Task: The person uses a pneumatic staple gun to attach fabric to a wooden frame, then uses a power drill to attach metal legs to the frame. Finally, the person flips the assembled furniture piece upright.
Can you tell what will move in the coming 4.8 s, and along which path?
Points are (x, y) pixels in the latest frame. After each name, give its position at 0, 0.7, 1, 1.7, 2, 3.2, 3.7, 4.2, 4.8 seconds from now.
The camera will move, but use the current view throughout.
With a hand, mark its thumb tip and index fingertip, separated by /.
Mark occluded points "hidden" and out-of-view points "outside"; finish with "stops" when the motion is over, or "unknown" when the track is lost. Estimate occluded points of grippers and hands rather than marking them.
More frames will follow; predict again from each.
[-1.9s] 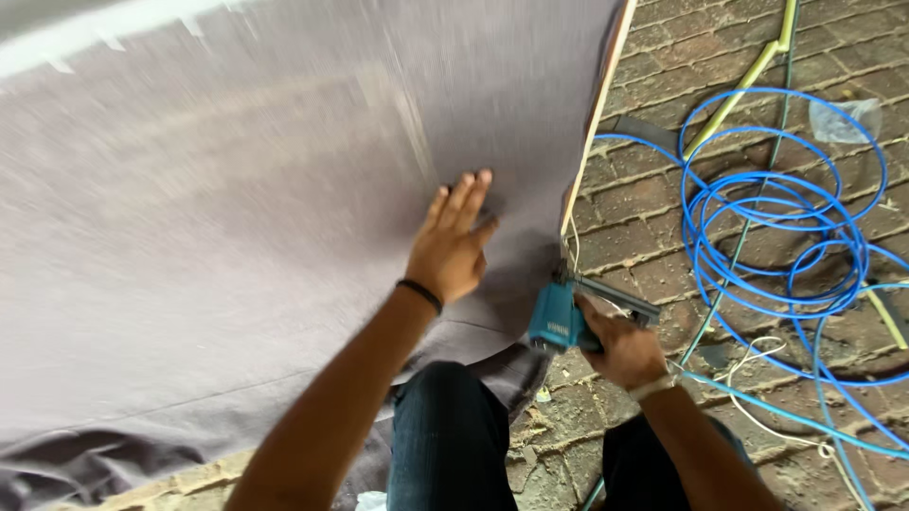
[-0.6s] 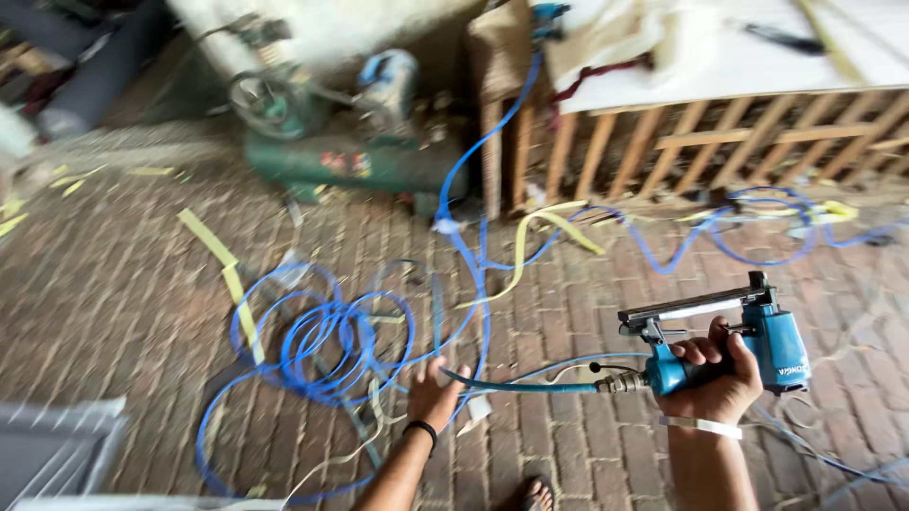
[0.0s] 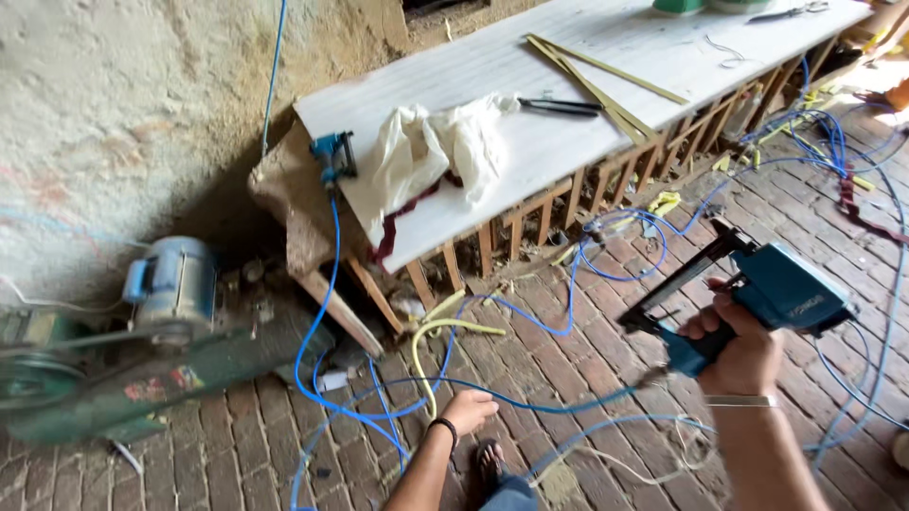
teal pneumatic staple gun: (746, 298) (550, 110) (537, 116) stops
teal air hose: (547, 407) (594, 285) (614, 272) (646, 226) stops
white knotted cloth bag: (433, 149) (457, 97) (456, 123) (447, 132) (446, 135) (423, 179) stops
gold metal furniture leg: hidden hidden hidden hidden hidden (461, 73) (485, 95) (515, 82) (544, 97)
gold metal furniture leg: hidden hidden hidden hidden hidden (462, 60) (489, 84) (516, 61) (550, 83)
clear plastic wrapper: hidden hidden hidden hidden hidden (462, 49) (510, 90) (559, 121) (585, 115)
clear plastic wrapper: hidden hidden hidden hidden hidden (460, 72) (503, 91) (523, 66) (552, 90)
left hand: (497, 402)/(495, 394) (426, 167)/(419, 155) (429, 165)/(425, 163) (437, 158)/(433, 150) (448, 146)/(441, 133) (464, 54)/(452, 56) (470, 77)/(463, 77) (491, 78)/(487, 72) (517, 75)/(512, 71)
right hand: (720, 296)/(712, 283) (559, 135)/(556, 104) (539, 139)/(529, 117) (455, 129)/(454, 128) (465, 131)/(466, 129) (480, 86)/(480, 81) (529, 84)/(520, 76) (588, 102)/(583, 103) (567, 78)/(565, 87)

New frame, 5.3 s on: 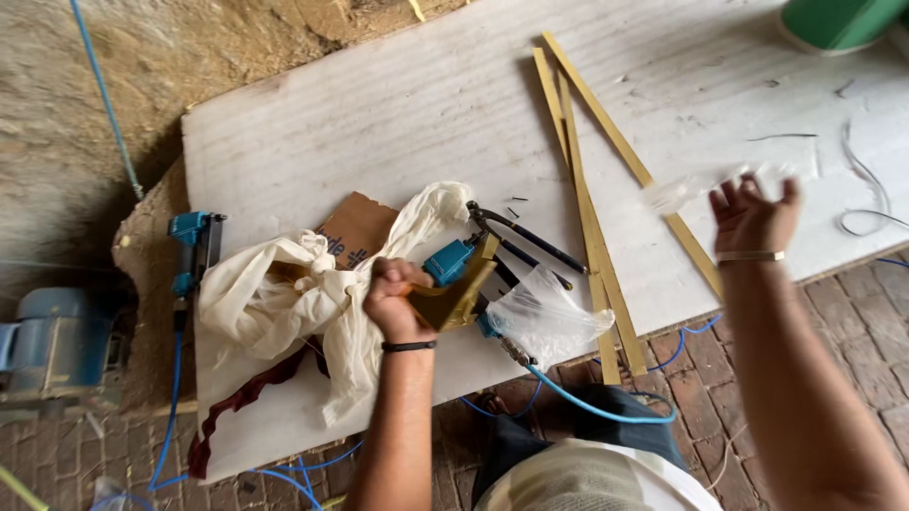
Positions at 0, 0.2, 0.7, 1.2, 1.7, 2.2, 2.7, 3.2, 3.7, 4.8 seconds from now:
gold metal furniture leg: (457, 295) (541, 279) (665, 199) (670, 219) stops
gold metal furniture leg: (464, 284) (550, 270) (662, 190) (661, 204) stops
clear plastic wrapper: (703, 187) (671, 146) stops
small green foam container: (838, 21) (838, 21) (838, 21) (838, 21) (838, 21) outside outside outside stops
left hand: (402, 284)/(395, 277) (500, 252)/(501, 248) (653, 204)/(631, 193) (519, 211)/(502, 211) (510, 209)/(501, 199) (732, 81)/(739, 86) (808, 61)/(813, 71) (797, 51)/(801, 60) (777, 68)/(778, 77) (791, 56)/(789, 67)
right hand: (743, 190)/(765, 178) (735, 180)/(767, 159) (732, 182)/(733, 152) (744, 200)/(730, 194) (754, 190)/(740, 187) (894, 9)/outside outside outside outside outside

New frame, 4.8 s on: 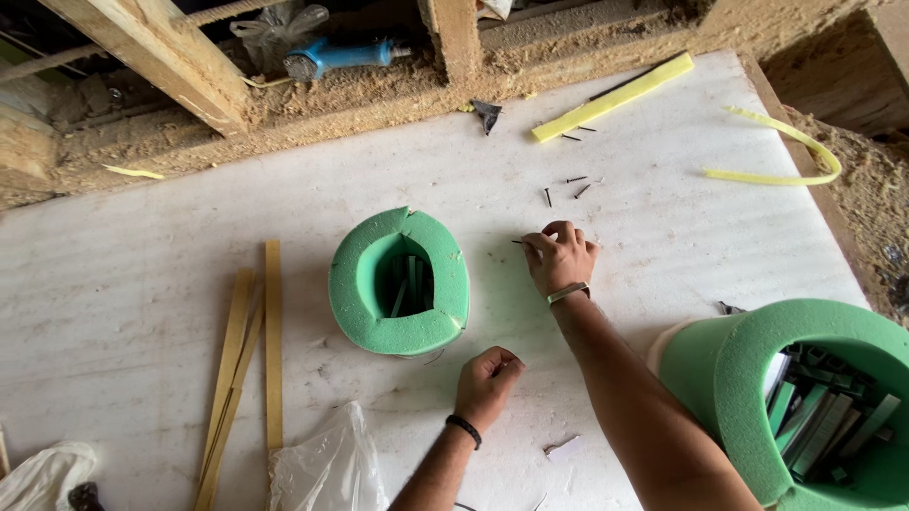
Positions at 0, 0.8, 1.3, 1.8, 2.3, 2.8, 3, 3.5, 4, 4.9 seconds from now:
bunch of black screws: hidden hidden (511, 345) (478, 421) outside outside outside outside outside outside
left hand: (518, 360)/(518, 368) (521, 292)/(524, 315) (514, 342)/(518, 321) (474, 417)/(485, 395) outside/(400, 484) outside outside outside outside outside
right hand: (526, 245)/(527, 240) (563, 225)/(573, 212) (558, 343)/(561, 326) (564, 352)/(562, 340) (535, 461)/(530, 444) outside outside outside outside outside

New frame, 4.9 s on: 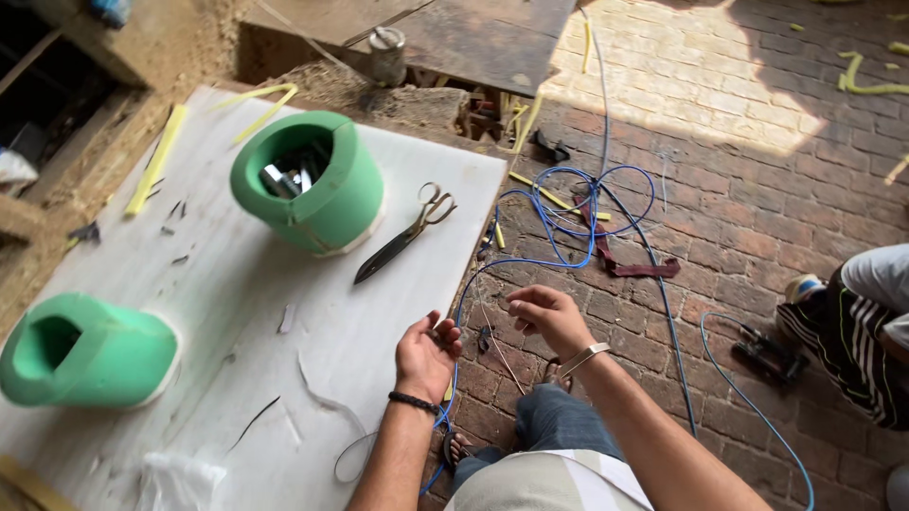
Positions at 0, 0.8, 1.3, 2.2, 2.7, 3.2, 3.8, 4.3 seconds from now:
bunch of black screws: (438, 335) (637, 141) (597, 31) outside outside hidden hidden hidden
left hand: (426, 320)/(437, 314) (629, 123)/(642, 121) (584, 15)/(597, 14) outside outside outside outside outside
right hand: (516, 305)/(510, 301) (695, 142)/(685, 142) outside outside outside outside outside outside

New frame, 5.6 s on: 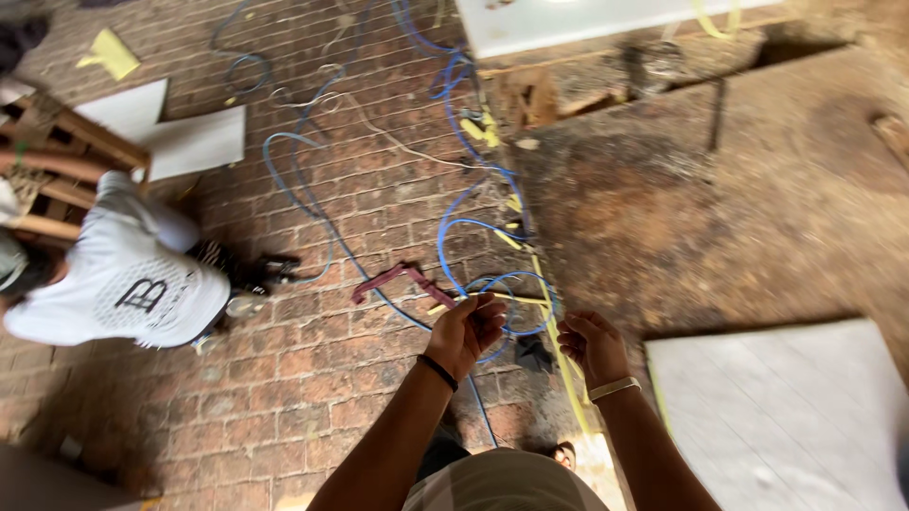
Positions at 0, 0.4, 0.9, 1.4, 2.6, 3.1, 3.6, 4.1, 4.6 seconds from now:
left hand: (472, 299)/(488, 298) (347, 271)/(360, 257) (275, 211)/(282, 208) (277, 97)/(282, 93) outside outside outside outside outside
right hand: (571, 317)/(567, 316) (409, 256)/(408, 256) (346, 190)/(349, 194) (339, 82)/(337, 87) outside outside outside outside outside

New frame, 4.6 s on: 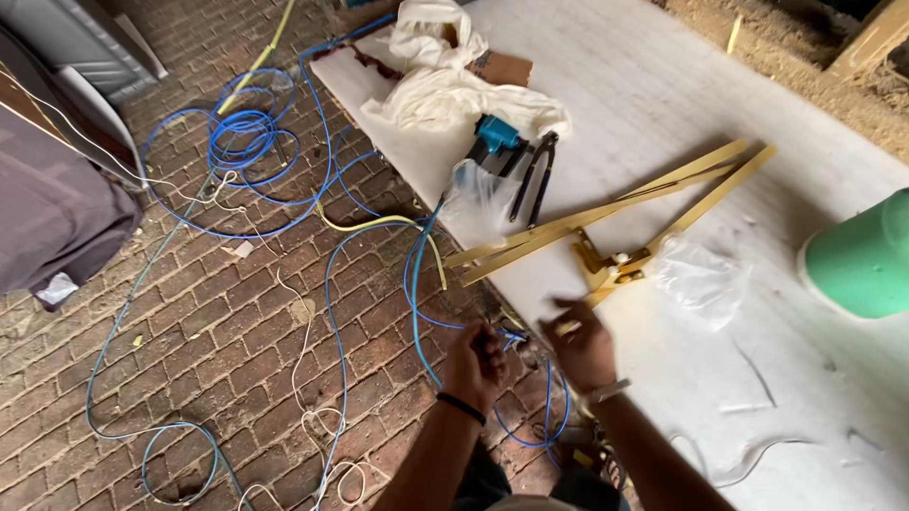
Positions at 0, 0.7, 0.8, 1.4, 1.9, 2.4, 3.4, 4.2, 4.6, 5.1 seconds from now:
gold metal furniture leg: (604, 264) (595, 193) (518, 195) (318, 269) (199, 285) (33, 319) outside outside outside outside
left hand: (478, 324)/(486, 336) (413, 254)/(426, 262) (427, 235)/(448, 246) (336, 272)/(350, 273) (219, 302)/(235, 298) (32, 338)/(57, 333) outside outside outside outside
right hand: (550, 320)/(568, 300) (598, 206)/(602, 196) (525, 212)/(529, 199) (366, 207)/(361, 192) (181, 275)/(188, 269) (24, 302)/(31, 299) outside outside outside outside

